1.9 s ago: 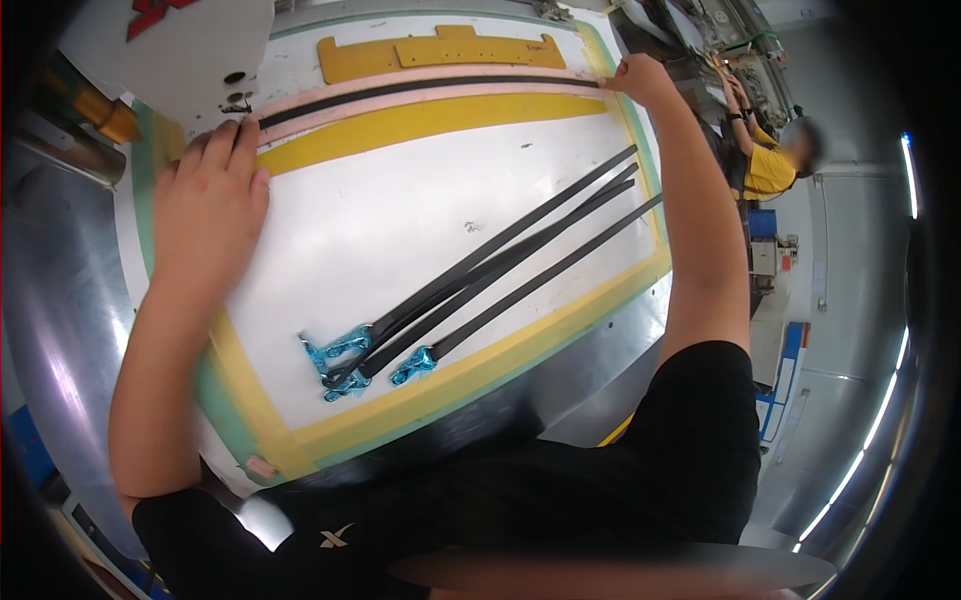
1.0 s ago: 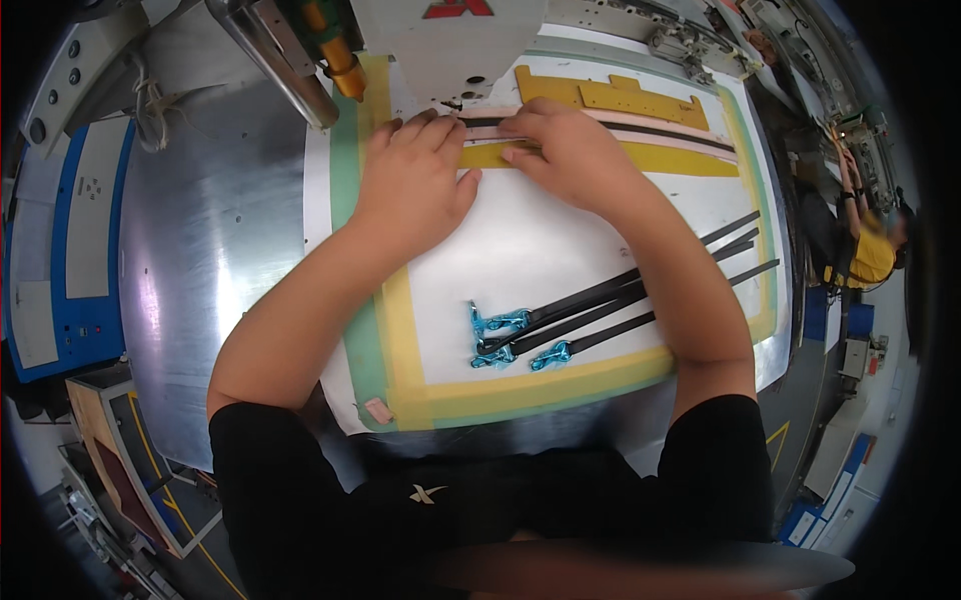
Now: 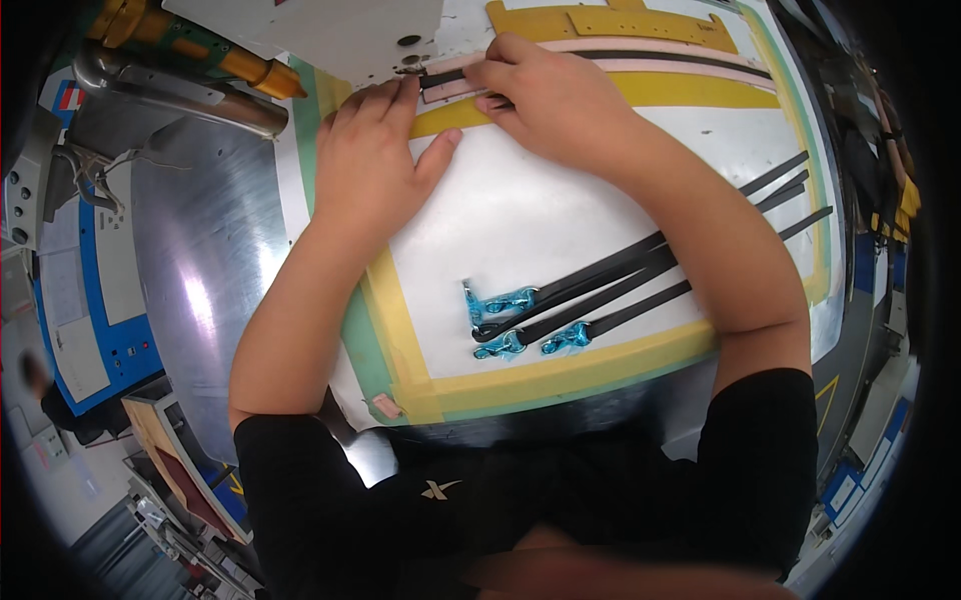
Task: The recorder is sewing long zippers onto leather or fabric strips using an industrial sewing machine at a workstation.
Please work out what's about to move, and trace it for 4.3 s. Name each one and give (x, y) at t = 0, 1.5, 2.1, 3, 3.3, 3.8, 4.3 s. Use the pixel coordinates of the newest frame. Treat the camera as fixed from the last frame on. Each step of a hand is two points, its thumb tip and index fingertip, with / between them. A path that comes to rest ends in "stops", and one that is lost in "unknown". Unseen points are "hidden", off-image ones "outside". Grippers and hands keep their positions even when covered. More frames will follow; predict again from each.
black strap with blue clasp: (604, 54) (601, 52) (608, 51) (624, 50) (618, 48) (552, 45) (557, 46)
left hand: (450, 135)/(408, 78) (452, 127)/(409, 74) (453, 118)/(412, 72) (461, 115)/(430, 83) (465, 113)/(433, 84) (485, 106)/(449, 66) (507, 98)/(474, 52)
right hand: (490, 104)/(483, 82) (489, 99)/(484, 84) (489, 98)/(483, 83) (532, 84)/(508, 69) (591, 72)/(560, 56) (556, 73)/(537, 56) (609, 66)/(596, 50)

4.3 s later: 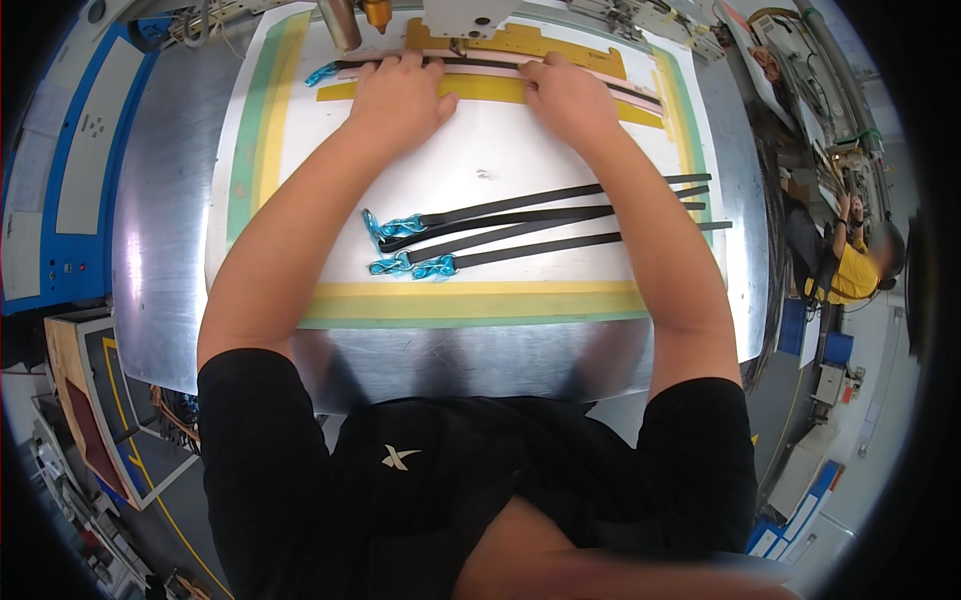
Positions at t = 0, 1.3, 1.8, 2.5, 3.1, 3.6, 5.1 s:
black strap with blue clasp: (495, 64) (497, 66) (487, 66) (466, 66) (455, 67) (462, 69) (450, 72)
white sewing template with taped edges: (466, 165) (480, 165) (480, 162) (479, 162) (477, 164) (488, 164) (469, 160)
left hand: (445, 94)/(433, 58) (493, 103)/(486, 67) (504, 111)/(500, 70) (519, 115)/(508, 71) (536, 119)/(529, 80) (558, 121)/(553, 81) (402, 111)/(382, 71)
right hand: (533, 85)/(528, 74) (568, 96)/(557, 82) (582, 99)/(568, 84) (608, 108)/(598, 95) (600, 106)/(587, 93) (603, 108)/(588, 93) (605, 117)/(596, 94)

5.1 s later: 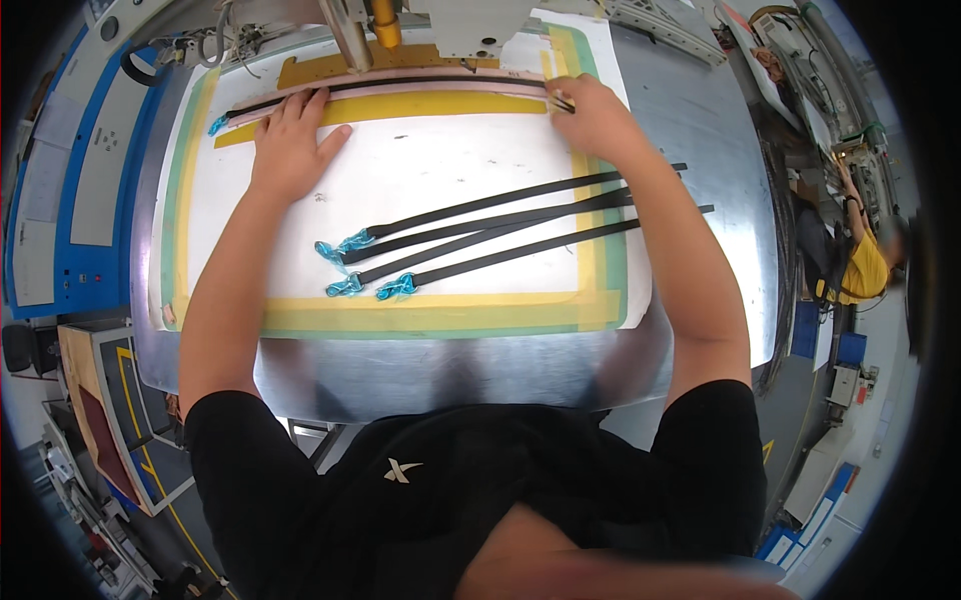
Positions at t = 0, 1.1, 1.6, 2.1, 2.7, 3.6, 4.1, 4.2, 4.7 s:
black strap with blue clasp: (387, 81) (387, 80) (384, 80) (394, 81) (423, 80) (439, 80) (428, 80) stops
black strap with blue clasp: (510, 195) (510, 195) (510, 195) (408, 200) (367, 167) stops
black strap with blue clasp: (480, 225) (480, 225) (480, 225) (402, 210) (370, 204) stops
black strap with blue clasp: (480, 237) (480, 237) (480, 237) (396, 217) (371, 215) stops
black strap with blue clasp: (548, 243) (548, 243) (548, 243) (419, 223) (396, 222) stops
small thread snips: (560, 102) (556, 60) hidden hidden hidden hidden hidden hidden hidden
white sewing template with taped edges: (405, 172) (405, 177) (385, 180) (379, 180) (388, 183) stops
left hand: (340, 128)/(319, 89) (344, 127)/(321, 89) (316, 135)/(304, 94) (292, 138)/(285, 99) (326, 139)/(313, 94) (328, 131)/(314, 91) stops
right hand: (561, 111)/(551, 86) (554, 72)/(553, 57) (511, 227)/(491, 180) (386, 233)/(383, 203) (364, 87)/(373, 81) (371, 97)/(379, 90) (354, 110)/(353, 97) (355, 109)/(354, 97) (361, 104)/(356, 95)

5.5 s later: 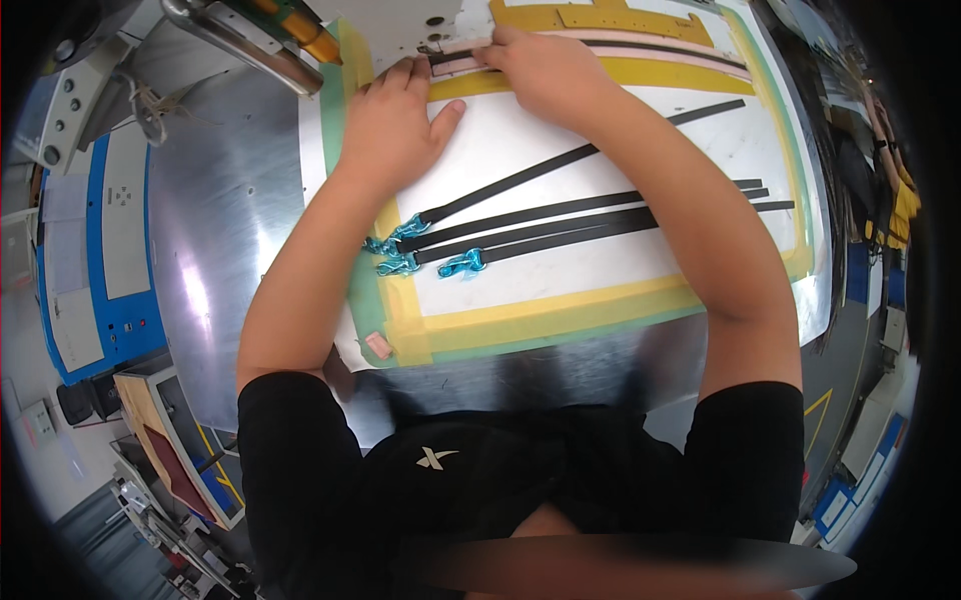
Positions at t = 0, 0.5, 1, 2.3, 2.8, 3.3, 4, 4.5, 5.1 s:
black strap with blue clasp: (601, 43) (600, 44) (600, 42) (551, 40) (534, 40) (532, 42) (525, 43) (498, 47) (462, 52)
white sewing template with taped edges: (559, 172) (564, 163) (562, 153) (551, 156) (539, 154) (535, 153) (530, 155) (514, 158) (496, 162)
left hand: (456, 102)/(419, 60) (465, 107)/(421, 59) (460, 111)/(432, 60) (516, 103)/(471, 55) (528, 101)/(484, 52) (545, 98)/(499, 48) (580, 100)/(533, 45) (588, 101)/(541, 45) (580, 103)/(535, 47)
right hand: (512, 63)/(485, 55) (533, 64)/(512, 57) (583, 57)/(551, 45) unknown

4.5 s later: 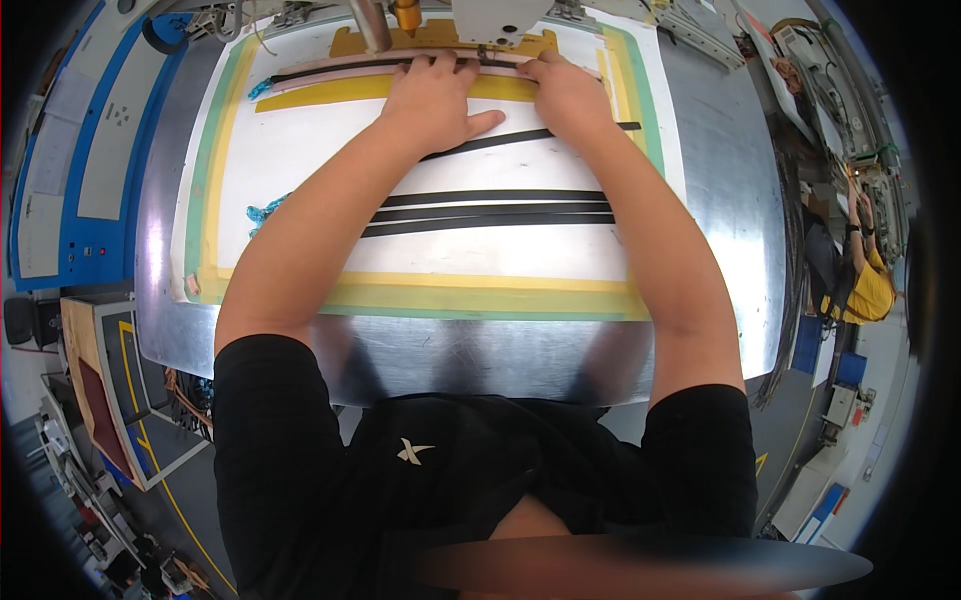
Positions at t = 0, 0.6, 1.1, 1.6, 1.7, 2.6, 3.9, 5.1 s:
black strap with blue clasp: (428, 61) (396, 63) (370, 67) (350, 67) (346, 66) (341, 67) (313, 170) (331, 134)
small thread snips: hidden hidden hidden hidden hidden (510, 99) (493, 92) (537, 97)
white sewing template with taped edges: (428, 160) (411, 161) (390, 161) (373, 161) (369, 160) (346, 173) stops
left hand: (495, 116)/(466, 64) (487, 116)/(462, 65) (482, 121)/(458, 70) (481, 121)/(459, 68) (479, 117)/(462, 64) (267, 86)/(249, 82) (170, 296)/(171, 316) (187, 229)/(192, 241)
right hand: (549, 86)/(524, 72) (558, 89)/(531, 71) (546, 89)/(520, 75) (525, 88)/(501, 72) (526, 87)/(503, 73) (518, 99)/(502, 82) (498, 103)/(498, 71) (513, 103)/(522, 97)

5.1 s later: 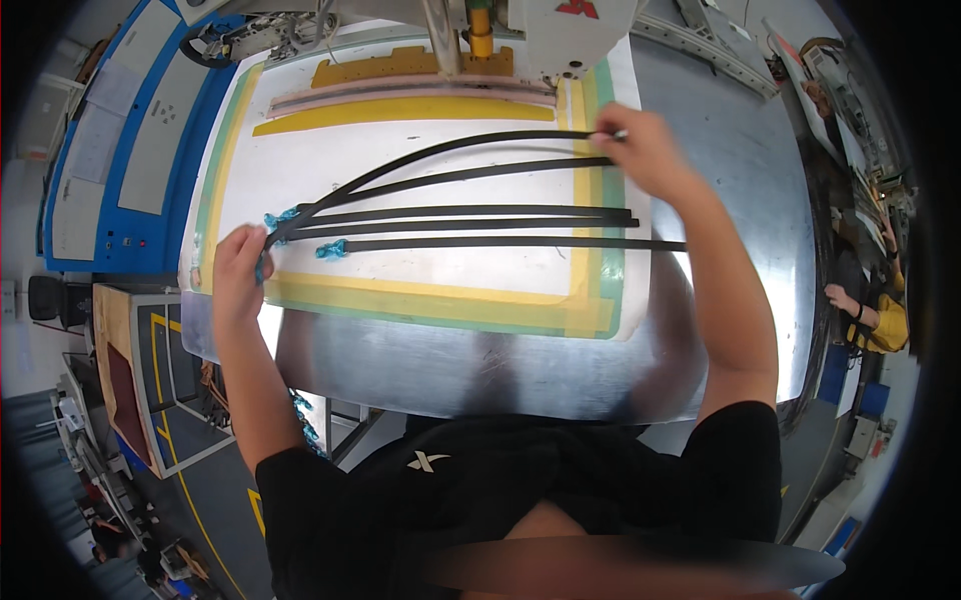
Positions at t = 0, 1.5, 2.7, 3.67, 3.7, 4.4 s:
black strap with blue clasp: (428, 151) (667, 450) hidden hidden hidden hidden
black strap with blue clasp: (451, 175) (394, 141) (437, 137) (407, 101) (407, 101) (442, 86)
black strap with blue clasp: (458, 213) (458, 213) (342, 238) (306, 205) stops
black strap with blue clasp: (463, 225) (463, 225) (385, 232) (348, 222) stops
black strap with blue clasp: (503, 242) (503, 242) (416, 235) (367, 236) stops
left hand: (262, 229)/(265, 242) (232, 185)/(235, 180) (311, 136)/(322, 119) (314, 122)/(314, 94) (312, 120)/(311, 94) (300, 120)/(310, 97)
right hand: (595, 138)/(601, 133) (735, 471)/(733, 474) (358, 263)/(360, 225) (354, 97)/(347, 93) (356, 95)/(349, 91) (344, 99)/(333, 97)

